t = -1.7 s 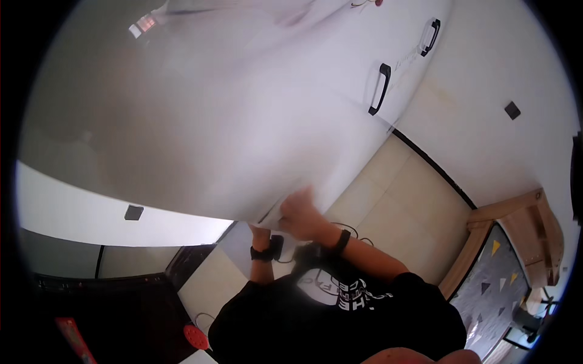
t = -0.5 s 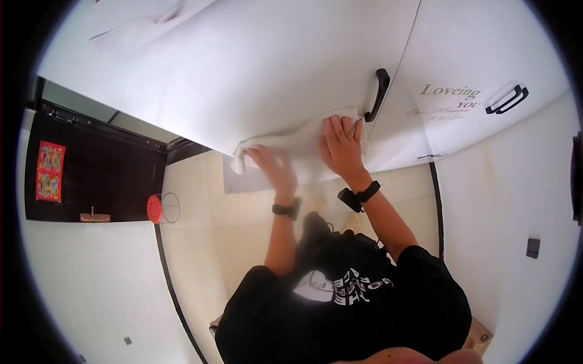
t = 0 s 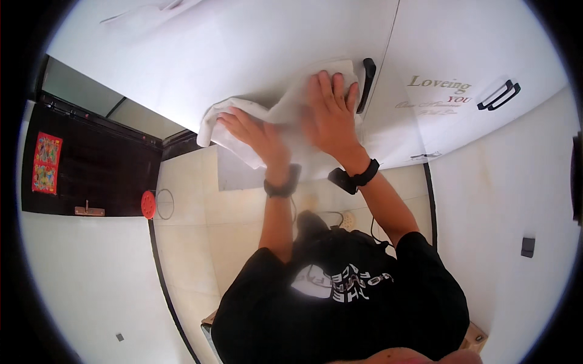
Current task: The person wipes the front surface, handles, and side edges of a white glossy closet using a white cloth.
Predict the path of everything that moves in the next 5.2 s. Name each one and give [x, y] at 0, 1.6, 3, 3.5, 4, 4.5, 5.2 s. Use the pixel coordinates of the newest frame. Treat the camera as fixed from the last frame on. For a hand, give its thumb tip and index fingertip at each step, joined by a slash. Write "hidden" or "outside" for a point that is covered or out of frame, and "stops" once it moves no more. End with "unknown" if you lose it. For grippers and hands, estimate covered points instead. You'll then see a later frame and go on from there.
white cloth: [282, 118] [302, 138] [253, 147] [249, 131] [285, 144] [376, 119] [426, 77]
left hand: [267, 116]/[233, 107] [305, 149]/[284, 136] [255, 157]/[241, 138] [268, 167]/[269, 149] [300, 163]/[305, 144] [359, 144]/[360, 134] [412, 98]/[412, 82]
right hand: [309, 109]/[312, 79] [323, 139]/[314, 117] [271, 146]/[263, 138] [276, 132]/[269, 122] [328, 132]/[332, 117] [410, 118]/[421, 104] [437, 79]/[472, 65]

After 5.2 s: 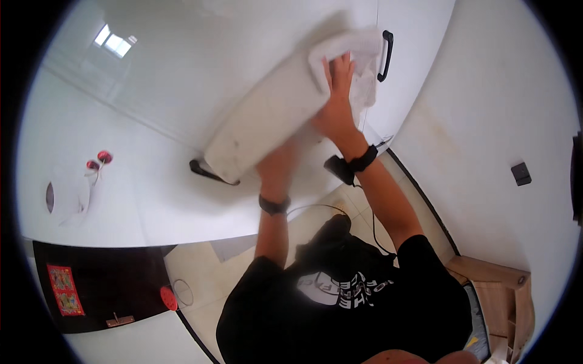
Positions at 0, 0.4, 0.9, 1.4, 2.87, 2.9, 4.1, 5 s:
white cloth: [287, 105] [320, 155] [371, 114] [400, 94] [354, 129] [351, 128] [289, 182] [239, 208]
left hand: [289, 132]/[281, 117] [318, 176]/[317, 164] [363, 141]/[364, 129] [395, 109]/[391, 100] [369, 124]/[352, 124] [369, 118]/[353, 118] [300, 172]/[279, 175] [235, 212]/[219, 214]
right hand: [300, 97]/[320, 58] [327, 151]/[343, 122] [372, 99]/[389, 79] [396, 86]/[407, 69] [384, 127]/[373, 116] [382, 123]/[371, 112] [325, 174]/[307, 174] [271, 211]/[253, 208]

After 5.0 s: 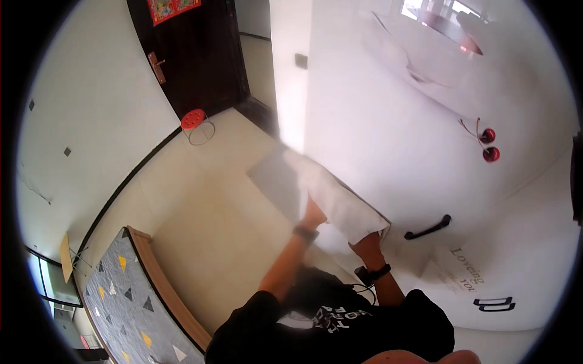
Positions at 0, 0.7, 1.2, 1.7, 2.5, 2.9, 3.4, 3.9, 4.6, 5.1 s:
white cloth: [342, 200] [327, 183] [346, 185] [353, 176] [370, 183] [366, 159] [388, 153] [388, 147] [348, 178] [350, 165]
left hand: [335, 197]/[328, 181] [324, 168]/[323, 150] [331, 182]/[341, 168] [342, 177]/[357, 171] [358, 169]/[379, 160] [372, 149]/[386, 145] [394, 140]/[406, 136] [392, 136]/[409, 132] [355, 169]/[367, 170] [357, 153]/[365, 156]
right hand: [347, 230]/[347, 214] [321, 202]/[325, 185] [336, 197]/[340, 187] [338, 185]/[346, 175] [334, 219]/[347, 223] [350, 170]/[364, 165] [366, 176]/[378, 169] [367, 167]/[376, 162] [330, 191]/[343, 192] [334, 181]/[344, 188]

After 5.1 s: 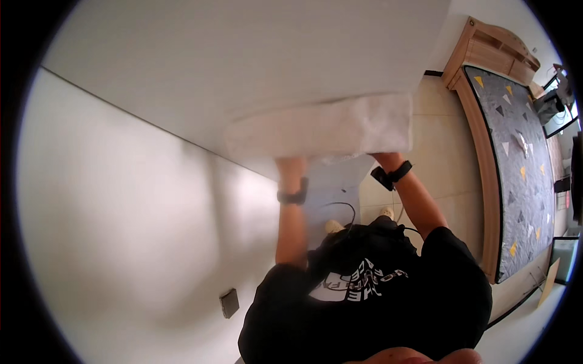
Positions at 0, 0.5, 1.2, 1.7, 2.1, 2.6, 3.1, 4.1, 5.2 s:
white cloth: [323, 129] [325, 118] [331, 145] [340, 168] [301, 174] [330, 112] [334, 55] [332, 29] [366, 36]
left hand: [298, 136]/[295, 126] [310, 129]/[304, 117] [319, 159]/[308, 151] [339, 204]/[330, 198] [297, 227]/[283, 230] [341, 125]/[316, 135] [343, 80]/[325, 80] [335, 37]/[323, 32] [379, 34]/[373, 36]
right hand: [355, 128]/[359, 110] [354, 133]/[350, 109] [370, 151]/[350, 133] [364, 152]/[344, 129] [345, 155]/[317, 136] [345, 97]/[323, 88] [360, 44]/[341, 32] [330, 24]/[320, 17] [368, 38]/[362, 37]

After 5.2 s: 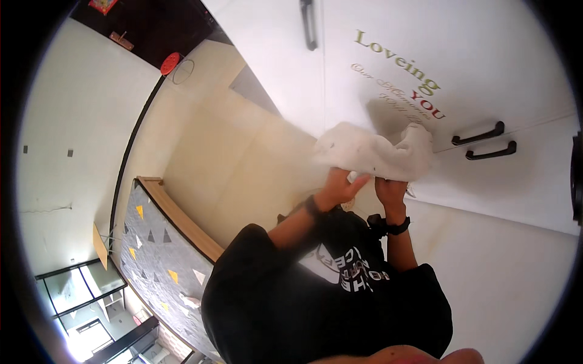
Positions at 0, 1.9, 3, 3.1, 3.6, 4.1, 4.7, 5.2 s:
white cloth: [375, 153] [463, 193] [410, 171] [407, 169] [415, 142] [370, 101] [306, 81] [276, 76]
left hand: [367, 172]/[367, 155] [440, 194]/[457, 188] [392, 160]/[380, 143] [390, 159]/[378, 143] [396, 136]/[383, 116] [350, 94]/[336, 72] [291, 82]/[282, 67] [259, 68]/[256, 55]
right hand: [377, 164]/[381, 151] [468, 196]/[473, 195] [406, 189]/[406, 171] [405, 188]/[407, 171] [413, 168]/[419, 152] [375, 138]/[375, 119] [314, 112]/[313, 91] [274, 89]/[272, 71]

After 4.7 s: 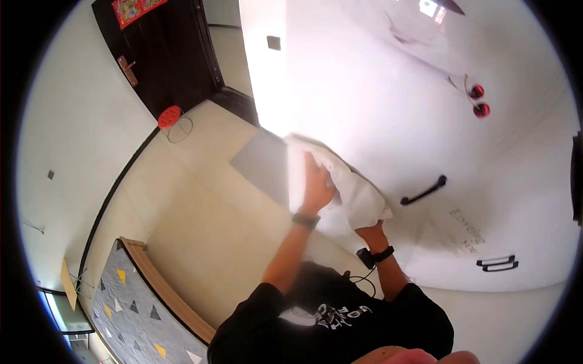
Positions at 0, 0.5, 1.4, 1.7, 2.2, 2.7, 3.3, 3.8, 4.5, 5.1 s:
white cloth: [346, 184] [323, 177] [321, 159] [317, 153] [321, 143] [323, 129] [341, 98] [335, 114] [322, 130] [311, 161]
left hand: [331, 182]/[325, 166] [304, 164]/[300, 148] [318, 152]/[336, 144] [313, 138]/[335, 129] [321, 124]/[346, 111] [330, 116]/[341, 103] [350, 85]/[359, 74] [342, 101]/[354, 87] [328, 114]/[343, 97] [311, 144]/[321, 147]
right hand: [350, 212]/[353, 194] [319, 189]/[321, 171] [305, 161]/[315, 147] [306, 155]/[317, 143] [301, 161]/[313, 151] [308, 141]/[318, 141] [336, 106]/[345, 98] [321, 128]/[335, 134] [306, 148]/[314, 146] [299, 159]/[313, 163]

